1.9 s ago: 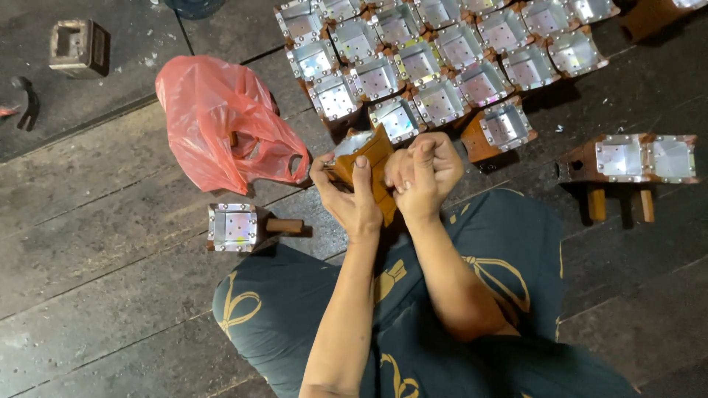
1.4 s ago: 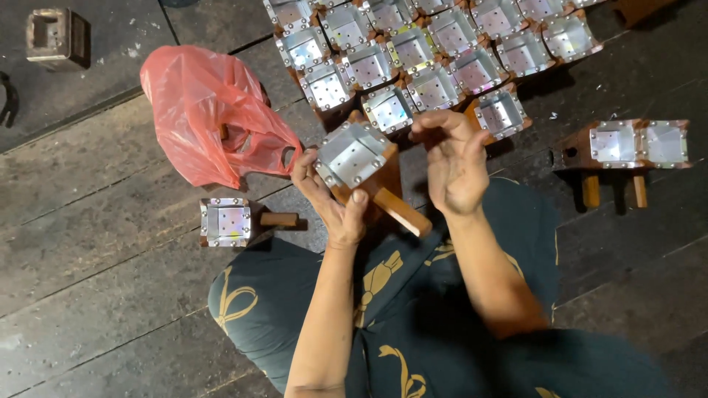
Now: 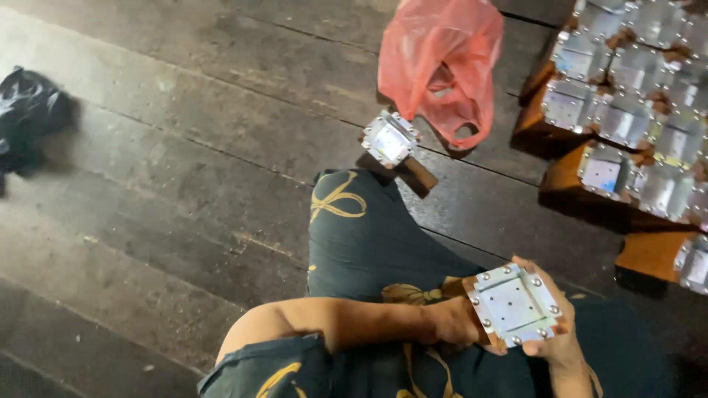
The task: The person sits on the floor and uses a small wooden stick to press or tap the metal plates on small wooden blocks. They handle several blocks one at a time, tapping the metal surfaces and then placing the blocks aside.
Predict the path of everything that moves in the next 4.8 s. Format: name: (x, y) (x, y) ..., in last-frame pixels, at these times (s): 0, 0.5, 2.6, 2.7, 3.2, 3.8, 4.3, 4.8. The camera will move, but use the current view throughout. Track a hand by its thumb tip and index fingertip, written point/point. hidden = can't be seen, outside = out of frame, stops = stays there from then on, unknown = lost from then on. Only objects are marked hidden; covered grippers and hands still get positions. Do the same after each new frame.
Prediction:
wooden mold block with metal top and handle: (512, 306) (481, 307) hidden hidden hidden hidden outside outside
short wooden handle stick: hidden hidden hidden hidden hidden (448, 81) (576, 241) (491, 221)
red plastic bag: (439, 64) (439, 64) (439, 64) (439, 64) (436, 40) (471, 38) (458, 47) (458, 47)
left hand: (505, 351)/(526, 319) (491, 320)/(495, 280) (501, 160)/(493, 170) (464, 110)/(460, 117) (425, 54)/(425, 47) (457, 85)/(441, 67) (558, 244)/(560, 231) (662, 284)/(672, 280)
right hand: (530, 348)/(526, 261) (499, 337)/(489, 263) outside (647, 289)/(658, 276) (516, 240)/(512, 229) (536, 238)/(532, 226) (585, 235)/(566, 231) (503, 243)/(510, 240)

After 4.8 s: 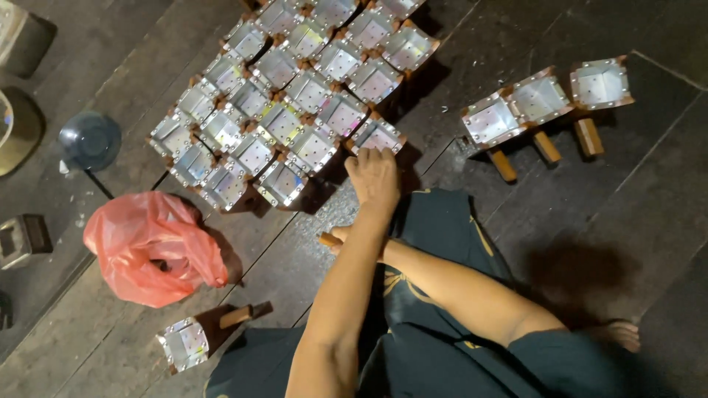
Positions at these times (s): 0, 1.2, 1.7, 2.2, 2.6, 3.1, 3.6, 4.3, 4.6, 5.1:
wooden mold block with metal top: (376, 140) (303, 281) (290, 290) (305, 291) (288, 289) stops
short wooden handle stick: (331, 241) (317, 232) (311, 244) (315, 242) (315, 267) (309, 270) (304, 278) (315, 275) (305, 278) (313, 280)
left hand: (392, 167)/(389, 161) (289, 305)/(295, 301) (311, 314)/(262, 284) (340, 306)/(267, 279) (303, 319)/(266, 277) (296, 321)/(254, 281) (288, 311)/(253, 284) (297, 304)/(270, 277) (293, 305)/(268, 278) (291, 303)/(270, 277)
right hand: (354, 238)/(356, 229) (314, 239)/(313, 238) (307, 251)/(311, 250) (310, 246)/(316, 252) (319, 268)/(311, 261) (314, 274)/(304, 265) (310, 281)/(300, 272) (317, 271)/(313, 266) (310, 282)/(306, 275) (309, 278)/(317, 278)

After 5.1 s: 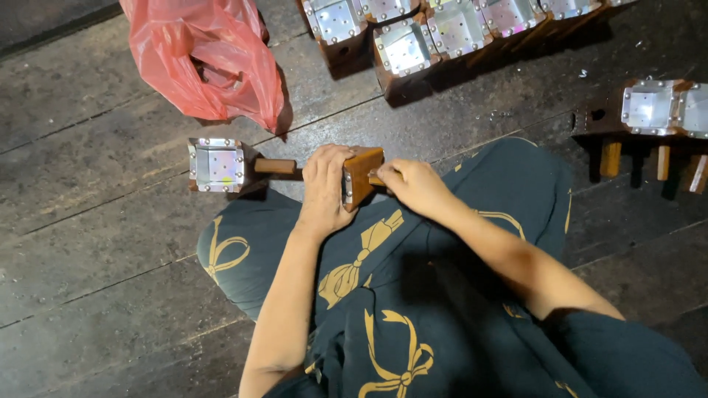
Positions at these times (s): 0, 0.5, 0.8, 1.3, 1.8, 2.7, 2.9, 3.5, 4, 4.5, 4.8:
short wooden handle stick: (378, 178) (383, 177) (384, 177) (384, 176) (389, 183) (385, 179) (394, 184) (386, 178) (384, 182) (381, 179) (391, 181)
left hand: (356, 189)/(353, 150) (361, 187)/(362, 153) (361, 188)/(362, 153) (365, 185)/(364, 154) (366, 185)/(366, 154) (367, 187)/(371, 156) (367, 186)/(373, 155) (370, 185)/(369, 154) (363, 194)/(369, 154) (370, 203)/(364, 149) (373, 192)/(373, 154)
right hand: (378, 174)/(382, 178) (386, 173)/(396, 194) (380, 182)/(393, 179) (385, 189)/(390, 169) (387, 171)/(384, 185) (381, 178)/(401, 190) (386, 166)/(390, 192) (381, 185)/(392, 179) (383, 176)/(394, 189) (382, 184)/(388, 166) (388, 173)/(393, 195)

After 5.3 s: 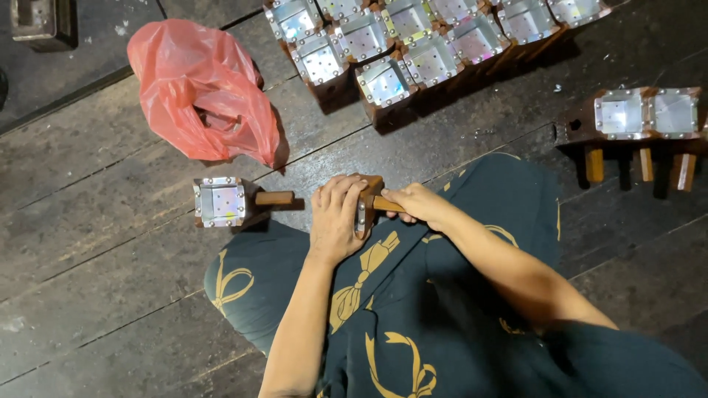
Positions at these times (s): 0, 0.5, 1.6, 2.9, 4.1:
wooden mold block with metal top: (367, 203) (367, 205) (358, 200) (379, 196) (466, 255)
short wooden handle stick: (388, 205) (383, 205) (379, 198) (395, 170) (523, 222)
left hand: (369, 219)/(365, 180) (371, 221)/(364, 183) (369, 222)/(349, 173) (410, 218)/(352, 161) (451, 281)/(463, 180)
right hand: (381, 192)/(389, 217) (379, 215)/(393, 201) (386, 180)/(386, 193) (405, 115)/(392, 127) (518, 243)/(460, 212)

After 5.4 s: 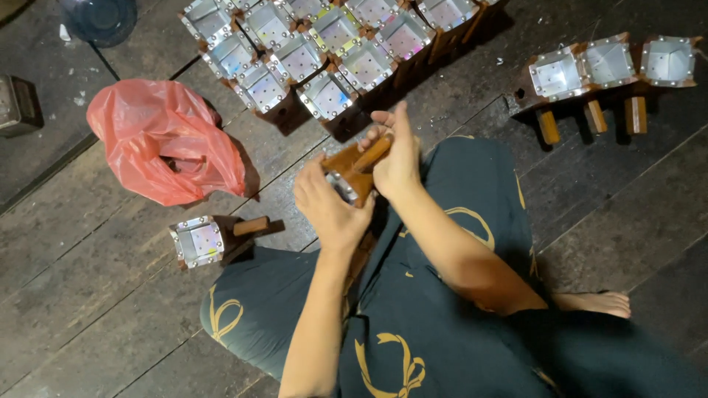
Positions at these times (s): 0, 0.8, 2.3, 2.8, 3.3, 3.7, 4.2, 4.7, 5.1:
wooden mold block with metal top: (351, 177) (365, 204) (528, 140) (596, 163) (587, 166) (581, 168) stops
short wooden handle stick: (373, 153) (380, 175) hidden hidden hidden hidden hidden hidden hidden
left hand: (367, 197)/(323, 156) (381, 233)/(336, 169) (381, 220)/(346, 176) (342, 234)/(323, 211) (194, 189)/(201, 177) (169, 162)/(139, 133) (159, 156)/(149, 149) (179, 187)/(158, 185) (198, 190)/(196, 183)
right hand: (403, 105)/(378, 117) (372, 191)/(372, 167) (550, 137)/(544, 114) (615, 171)/(635, 162) (538, 121)/(553, 102) (364, 189)/(352, 175) (369, 172)/(365, 165) (374, 175)/(367, 166) (376, 177)/(369, 168)

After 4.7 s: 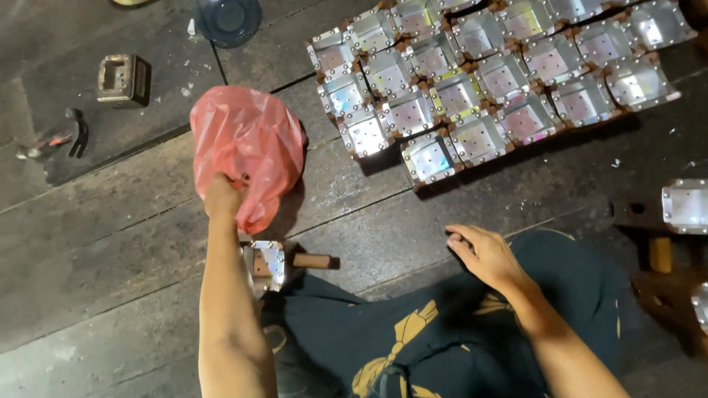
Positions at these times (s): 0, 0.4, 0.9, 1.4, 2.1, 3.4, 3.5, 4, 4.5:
wooden mold block with blue-marked metal top: (430, 160) (430, 160) (430, 160) (430, 160) (422, 156) (399, 258) (400, 255) (402, 257) (393, 252)
short wooden handle stick: hidden hidden (210, 196) (404, 237) (483, 220) (437, 241) (440, 239) (428, 245) (424, 248)
left hand: (249, 190)/(230, 182) (262, 195)/(262, 186) (218, 209)/(203, 196) (394, 253)/(396, 240) (421, 179)/(423, 177) (408, 283)/(381, 240) (405, 274)/(390, 243) (421, 300)/(410, 273) (385, 288)/(375, 239)
right hand: (453, 242)/(447, 230) (455, 245)/(448, 231) (451, 246)/(445, 231) (442, 250)/(436, 226) (473, 229)/(474, 213) (434, 250)/(431, 236) (436, 247)/(433, 233) (429, 256)/(425, 239) (423, 258)/(421, 240)

